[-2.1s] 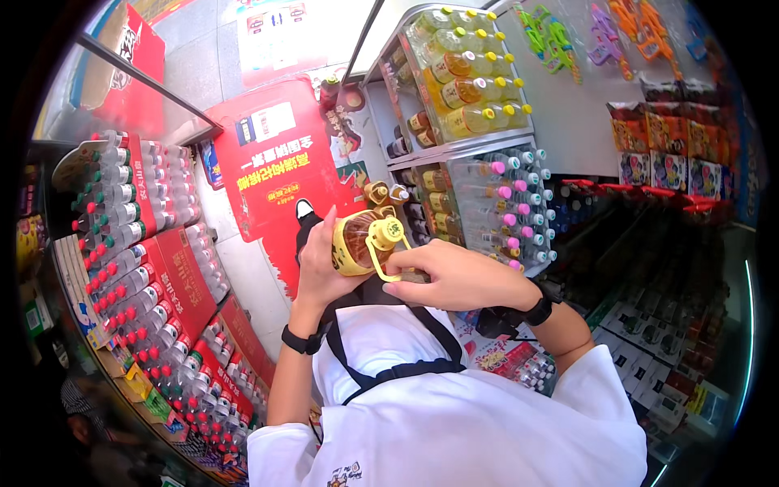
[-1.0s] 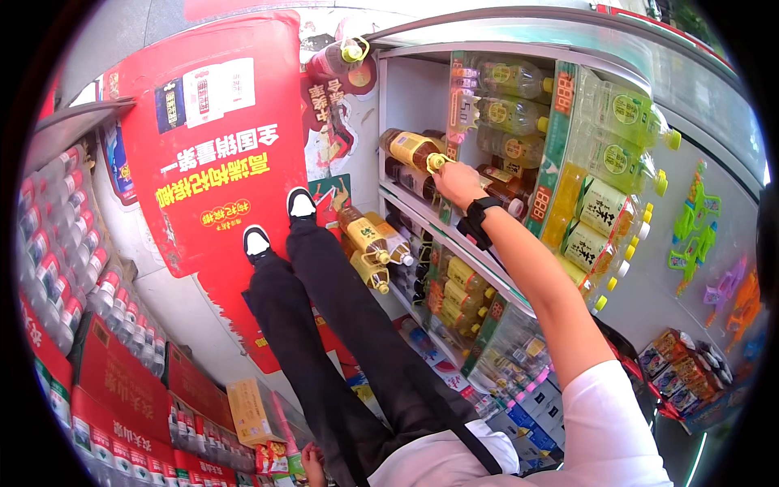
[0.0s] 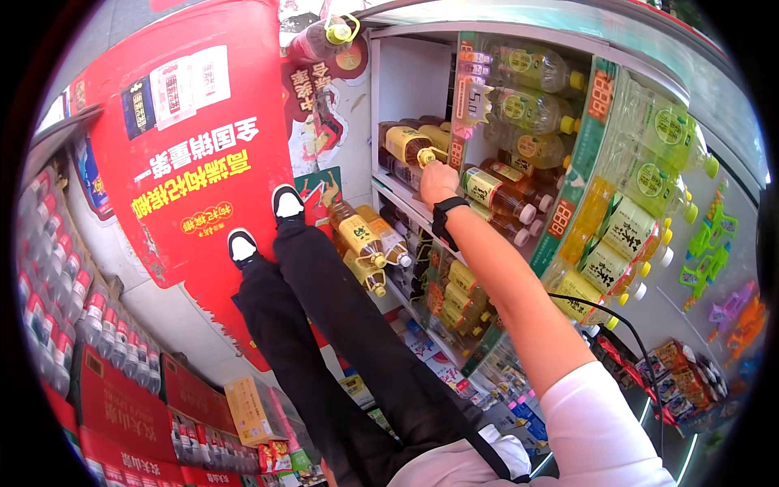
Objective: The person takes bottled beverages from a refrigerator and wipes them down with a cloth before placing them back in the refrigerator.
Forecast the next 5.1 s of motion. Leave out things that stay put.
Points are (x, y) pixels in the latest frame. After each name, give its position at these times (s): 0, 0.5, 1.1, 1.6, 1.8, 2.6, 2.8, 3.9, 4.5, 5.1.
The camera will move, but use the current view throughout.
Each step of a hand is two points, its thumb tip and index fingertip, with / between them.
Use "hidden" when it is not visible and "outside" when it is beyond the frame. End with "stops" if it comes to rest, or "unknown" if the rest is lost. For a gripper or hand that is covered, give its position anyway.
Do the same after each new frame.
grape juice bottle with green cap and handle: (318, 41) (318, 41) (318, 41) (318, 41) (318, 41) (318, 41) (318, 41) (307, 50) outside outside
brown cloth: hidden hidden hidden (308, 304) (285, 358) (368, 360) (307, 424) hidden outside outside
left hand: (324, 446)/(326, 441) (321, 447)/(322, 442) (314, 448)/(315, 442) (279, 423)/(264, 408) (282, 417)/(262, 395) (173, 154)/(178, 149) (265, 10)/(264, 9) (291, 24)/(304, 27) outside outside
right hand: (425, 179)/(432, 175) (425, 177)/(433, 158) (391, 196)/(396, 187) (330, 336)/(312, 306) (337, 362)/(302, 337) (381, 384)/(376, 373) (307, 449)/(304, 437) (247, 467)/(242, 452) outside/(390, 468) outside

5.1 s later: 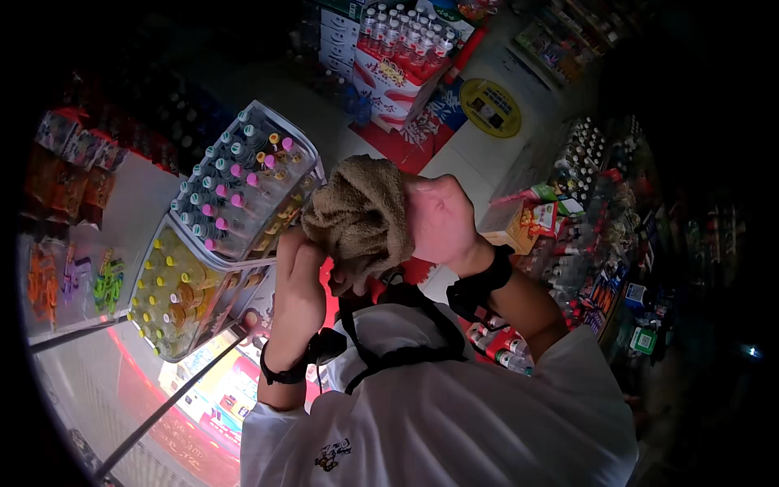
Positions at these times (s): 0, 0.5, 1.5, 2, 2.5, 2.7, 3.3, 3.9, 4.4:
grape juice bottle with green cap and handle: (344, 275) (400, 151) (424, 43) (430, 16) (408, 21) (404, 37) (441, 31) (451, 36) (478, 45)
brown cloth: (359, 215) (466, 111) outside outside outside outside outside outside outside
left hand: (322, 256)/(325, 252) (405, 88)/(421, 112) outside (448, 19)/outside (443, 16)/outside (446, 24)/(411, 4) (457, 24)/outside (475, 32)/outside (502, 35)/(482, 11)
right hand: (429, 187)/(357, 165) (482, 131)/(465, 111) (488, 3)/outside outside outside outside outside outside outside

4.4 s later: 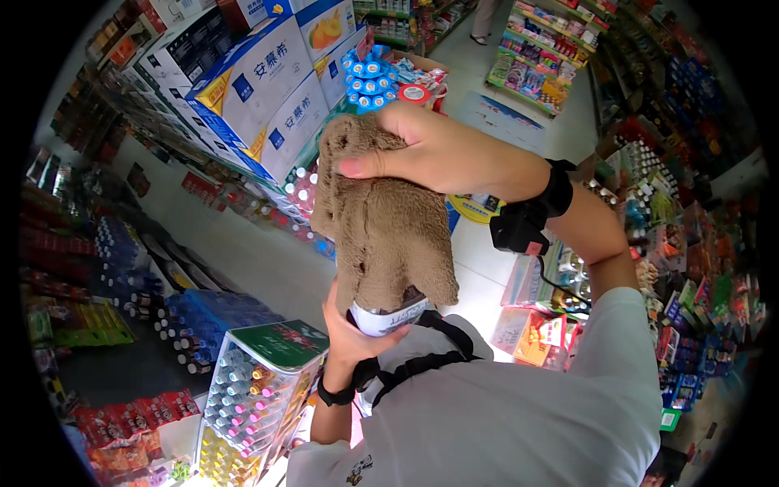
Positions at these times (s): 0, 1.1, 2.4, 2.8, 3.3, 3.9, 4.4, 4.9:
grape juice bottle with green cap and handle: (387, 310) (321, 245) (361, 198) (408, 194) (504, 233) (561, 208) (556, 164) (553, 130)
brown cloth: (383, 219) (387, 142) (392, 192) (567, 135) (572, 168) (681, 198) (619, 133) (609, 88)
left hand: (401, 325)/(368, 272) (360, 278)/(312, 240) (375, 237)/(348, 180) (427, 240)/(394, 184) (524, 249)/(509, 197) (565, 249)/(551, 198) (566, 199)/(551, 154) (556, 164)/(547, 121)
right hand: (335, 177)/(342, 168) (396, 136)/(352, 118) (407, 172)/(416, 151) (541, 71)/(598, 28) (546, 205)/(578, 150) (695, 197)/(677, 158) (625, 139)/(614, 128) (610, 88)/(600, 85)

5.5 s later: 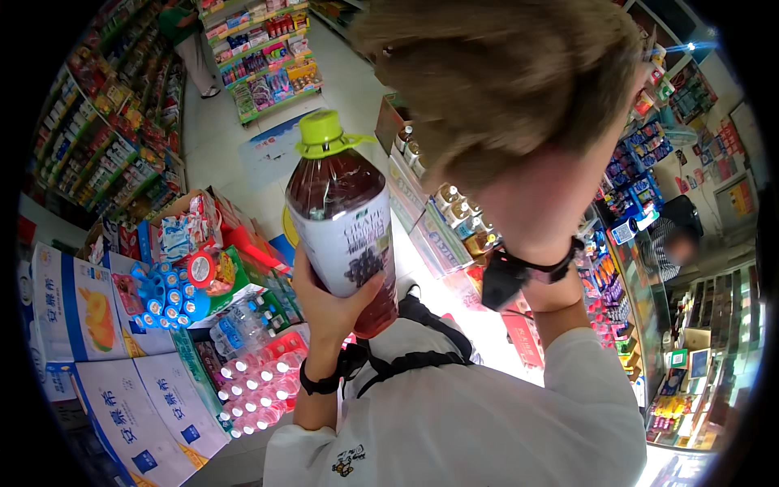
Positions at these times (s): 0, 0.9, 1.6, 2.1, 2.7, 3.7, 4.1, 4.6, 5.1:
grape juice bottle with green cap and handle: (346, 237) (354, 221) (387, 216) (407, 255) (373, 288) (358, 343) (361, 352) (427, 303) (443, 280)
brown cloth: (499, 79) (383, 171) (427, 167) (427, 184) (326, 219) (366, 325) (389, 311) (473, 251) (543, 281)
left hand: (380, 275)/(330, 231) (386, 246)/(342, 216) (429, 232)/(377, 212) (439, 249)/(377, 233) (404, 307)/(366, 278) (399, 359)/(338, 332) (400, 380)/(360, 340) (466, 319)/(415, 295) (481, 313)/(442, 288)
right hand: (611, 100)/(501, 16) (381, 158)/(351, 137) (431, 156)/(404, 136) (436, 209)/(403, 144) (341, 213)/(303, 218) (340, 326)/(316, 295) (371, 315)/(333, 265) (476, 241)/(438, 227) (542, 314)/(533, 222)

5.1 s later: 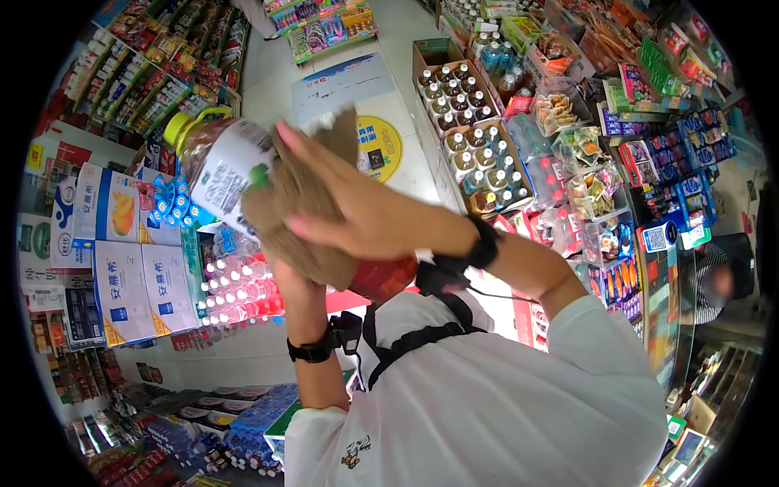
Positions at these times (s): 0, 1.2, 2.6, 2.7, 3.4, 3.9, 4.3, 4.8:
grape juice bottle with green cap and handle: (262, 189) (192, 196) (288, 185) (281, 185) (230, 196) (215, 185) (225, 209) (220, 353)
brown cloth: (304, 201) (260, 275) (293, 228) (294, 233) (262, 285) (211, 222) (312, 273) (313, 203)
left hand: (287, 229)/(285, 202) (197, 211)/(231, 178) (273, 220)/(288, 184) (267, 223)/(284, 181) (187, 210)/(225, 172) (196, 208)/(224, 176) (171, 220)/(196, 181) (185, 335)/(179, 299)
right hand: (295, 241)/(290, 129) (242, 286)/(234, 234) (282, 228)/(304, 155) (279, 216)/(299, 158) (256, 288)/(255, 218) (207, 242)/(214, 155) (299, 274)/(291, 223) (285, 168)/(272, 174)

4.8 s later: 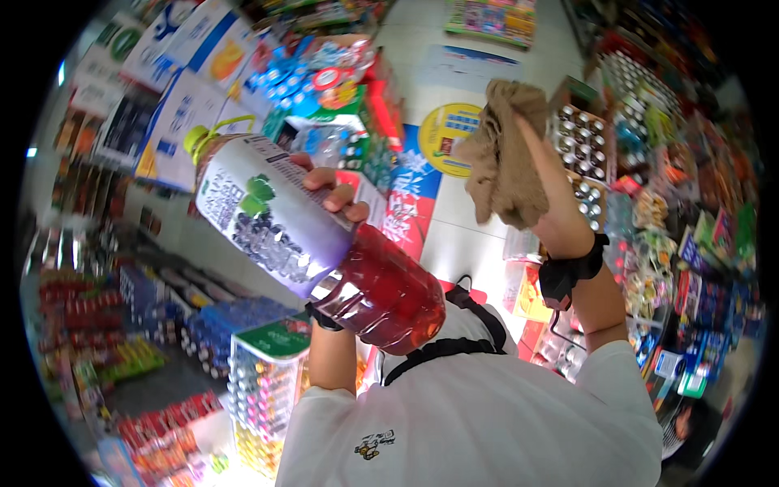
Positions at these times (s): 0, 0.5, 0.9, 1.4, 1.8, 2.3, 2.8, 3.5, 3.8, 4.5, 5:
grape juice bottle with green cap and handle: (304, 237) (291, 327) (245, 346) (222, 335) (210, 365) (224, 380) (235, 410) (266, 455) (278, 467) outside outside
brown cloth: (505, 156) (217, 352) (277, 379) (242, 357) (207, 375) (240, 371) (247, 401) (218, 469) (206, 477) outside outside
left hand: (271, 197)/(297, 155) (300, 333)/(295, 309) (217, 371)/(223, 333) (226, 350)/(227, 331) (225, 379)/(220, 353) (234, 404)/(227, 376) (245, 432)/(234, 402) (285, 460)/(265, 463) (292, 471)/(275, 473) outside outside
right hand: (509, 112)/(477, 107) (213, 367)/(180, 307) (274, 397)/(255, 359) (238, 363)/(212, 314) (219, 378)/(178, 357) (230, 379)/(199, 350) (280, 411)/(229, 414) (224, 474)/(208, 466) (198, 483)/(213, 476) outside outside

